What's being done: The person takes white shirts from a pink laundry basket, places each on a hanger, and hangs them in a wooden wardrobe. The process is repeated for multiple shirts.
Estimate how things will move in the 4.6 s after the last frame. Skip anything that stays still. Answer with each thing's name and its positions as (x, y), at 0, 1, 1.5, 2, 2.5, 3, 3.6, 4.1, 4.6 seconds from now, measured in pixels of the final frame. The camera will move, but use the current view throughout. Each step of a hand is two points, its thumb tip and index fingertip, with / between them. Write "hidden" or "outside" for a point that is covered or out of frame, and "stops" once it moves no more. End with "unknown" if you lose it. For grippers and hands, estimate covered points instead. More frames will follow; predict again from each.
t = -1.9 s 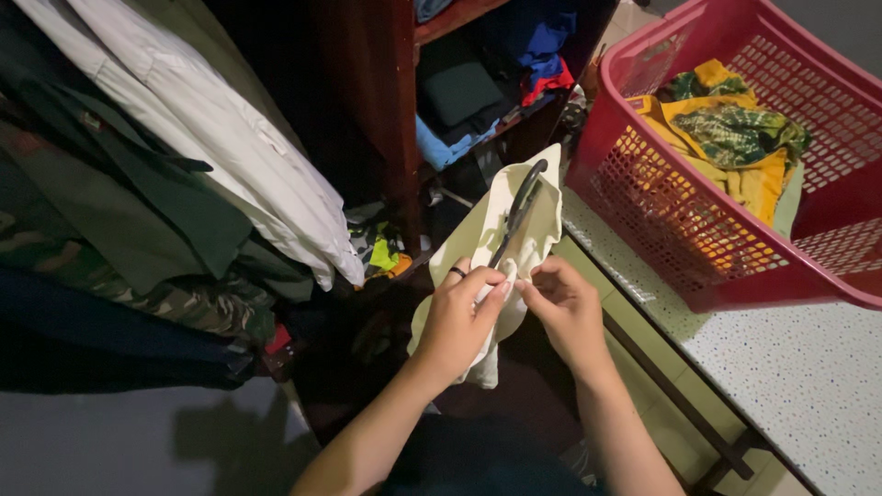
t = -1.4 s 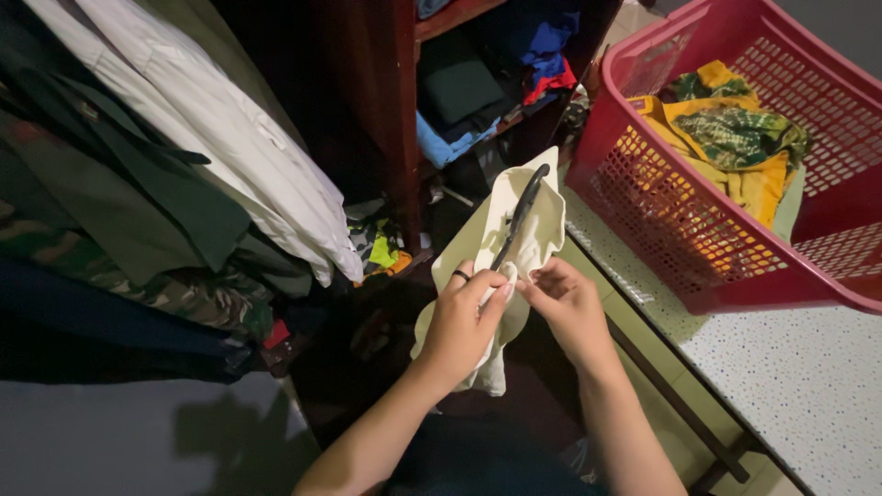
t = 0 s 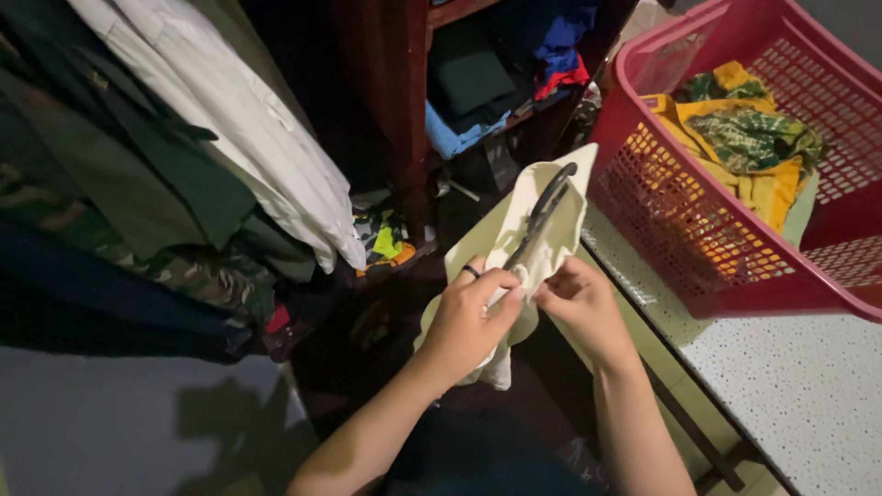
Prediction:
cream shirt: (513, 269) (503, 295) (504, 302) (445, 274) (351, 251) (313, 225) (306, 115) (234, 40) (247, 21)
black hanger: (540, 216) (532, 255) (522, 217) (488, 173) (367, 168) (296, 76) outside hidden hidden
left hand: (518, 296)/(515, 289) (479, 300)/(460, 270) (445, 275)/(412, 238) (343, 263)/(329, 252) (294, 272)/(297, 259) (306, 237)/(312, 196) (268, 27)/outside outside unknown
right hand: (536, 291)/(533, 266) (568, 242)/(580, 212) (548, 213)/(575, 195) (524, 166)/(550, 148) (394, 143)/(412, 115) (314, 54)/(314, 10) outside outside outside

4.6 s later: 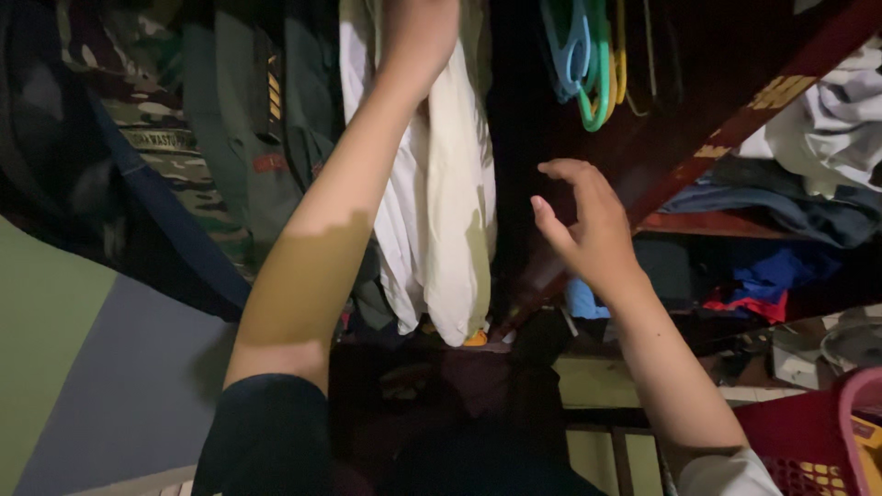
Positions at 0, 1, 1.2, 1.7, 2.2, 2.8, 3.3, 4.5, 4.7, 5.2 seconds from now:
cream shirt: (484, 182) (516, 158) (507, 165) (488, 165) (488, 170) (473, 187) (469, 185) (463, 170) stops
white long-sleeved shirt: (397, 193) (365, 177) (362, 185) (384, 171) (380, 211) (388, 214) (404, 180) (429, 186) stops
right hand: (534, 202)/(548, 167) (555, 164)/(569, 126) (531, 178)/(539, 139) (489, 182)/(498, 162) (481, 45)/outside (443, 75)/(458, 4) (472, 200)/(483, 148) (638, 405)/(678, 378) (699, 449)/(745, 429) outside

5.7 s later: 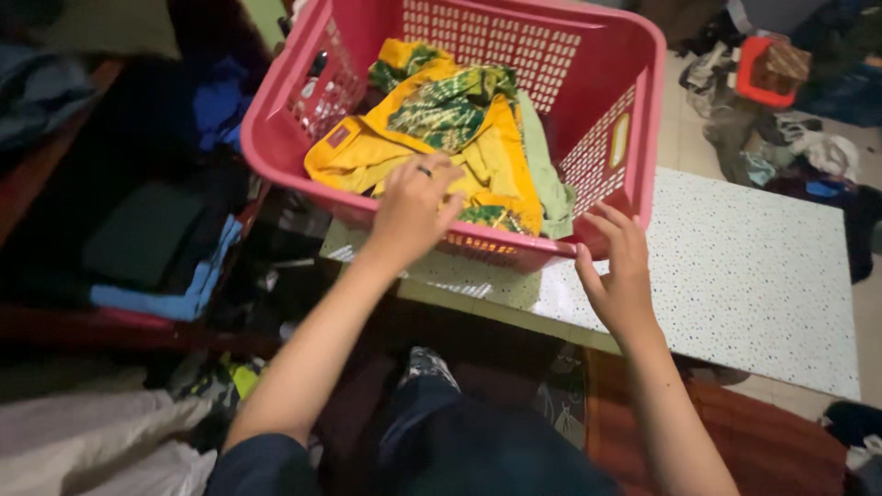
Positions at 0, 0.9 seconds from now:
left hand: (460, 194)/(459, 173) (378, 131)/(375, 128)
right hand: (576, 249)/(588, 216) (560, 216)/(573, 180)

